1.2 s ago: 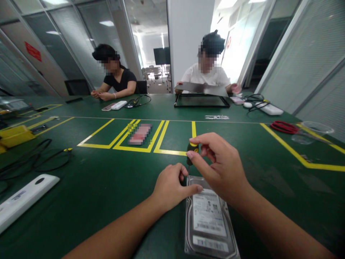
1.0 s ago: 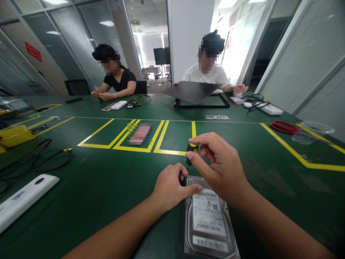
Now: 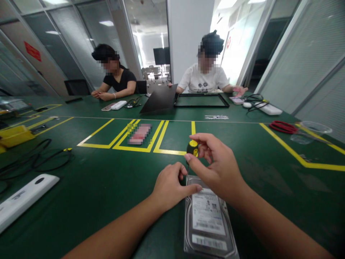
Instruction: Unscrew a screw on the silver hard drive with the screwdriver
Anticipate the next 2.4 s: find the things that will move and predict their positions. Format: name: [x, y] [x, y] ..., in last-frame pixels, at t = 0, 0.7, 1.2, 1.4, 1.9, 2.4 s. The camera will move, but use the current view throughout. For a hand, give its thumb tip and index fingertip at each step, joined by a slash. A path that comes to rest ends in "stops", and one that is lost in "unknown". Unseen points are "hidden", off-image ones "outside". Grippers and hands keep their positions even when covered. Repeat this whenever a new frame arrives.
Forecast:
black and yellow screwdriver: [191, 152] [194, 153] hidden hidden [262, 196] [265, 193]
right hand: [191, 155]/[190, 138] [194, 157]/[193, 144] [204, 174]/[194, 156] [233, 179]/[215, 167] [268, 211]/[242, 198] [271, 203]/[249, 195]

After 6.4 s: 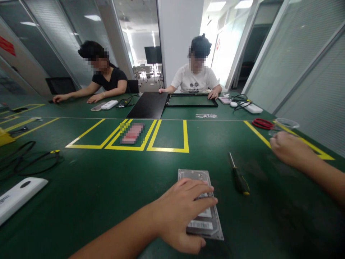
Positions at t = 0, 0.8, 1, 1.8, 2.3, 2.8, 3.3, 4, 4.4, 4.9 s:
small metal screw: hidden hidden [222, 176] [216, 179] [211, 182] [205, 194] stops
left hand: [207, 252]/[220, 202] [203, 246]/[221, 211] [203, 247]/[221, 212] [200, 245]/[220, 212] [199, 248]/[219, 212] [200, 200]/[202, 201] [203, 203]/[210, 202] [202, 198]/[206, 198] [202, 198]/[208, 196] [203, 200]/[209, 196]
right hand: [269, 133]/[279, 145] [224, 170]/[228, 179] [221, 173]/[223, 179] [218, 177]/[218, 179] [216, 178]/[214, 181] [209, 190]/[208, 197] [207, 198]/[207, 206] [209, 194]/[210, 207] stops

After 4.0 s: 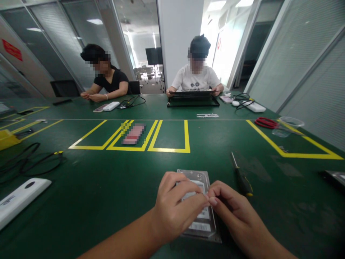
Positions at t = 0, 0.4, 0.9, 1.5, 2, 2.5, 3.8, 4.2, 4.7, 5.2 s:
black and yellow screwdriver: [241, 178] [241, 178] [241, 178] [239, 171] [239, 167] [237, 169] [247, 171] [245, 172] [242, 172] [243, 173]
left hand: [203, 200]/[208, 200] [203, 200]/[209, 198] [205, 201]/[210, 198] [203, 201]/[206, 200] [199, 194]/[203, 196] [197, 186]/[199, 189] [206, 171]/[206, 172] stops
right hand: [210, 196]/[212, 209] [211, 195]/[212, 209] [210, 195]/[211, 209] [211, 198]/[210, 210] [235, 183]/[238, 180] [241, 183]/[238, 175] [239, 170]/[245, 161] [236, 172]/[243, 164] [235, 173]/[241, 164] [234, 174]/[240, 164]

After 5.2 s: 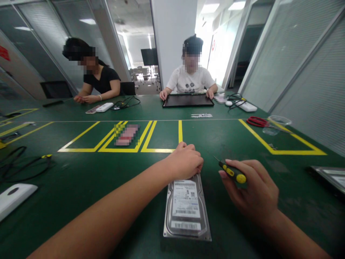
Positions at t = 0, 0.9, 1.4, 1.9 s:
black and yellow screwdriver: [229, 170] [228, 170] [230, 167] [235, 164]
left hand: [198, 169]/[196, 172] [208, 213]/[205, 202] [230, 242]/[210, 194] [224, 240]/[210, 194]
right hand: [223, 172]/[227, 162] [220, 171]/[225, 162] [222, 168]/[226, 160] [227, 164]/[231, 157]

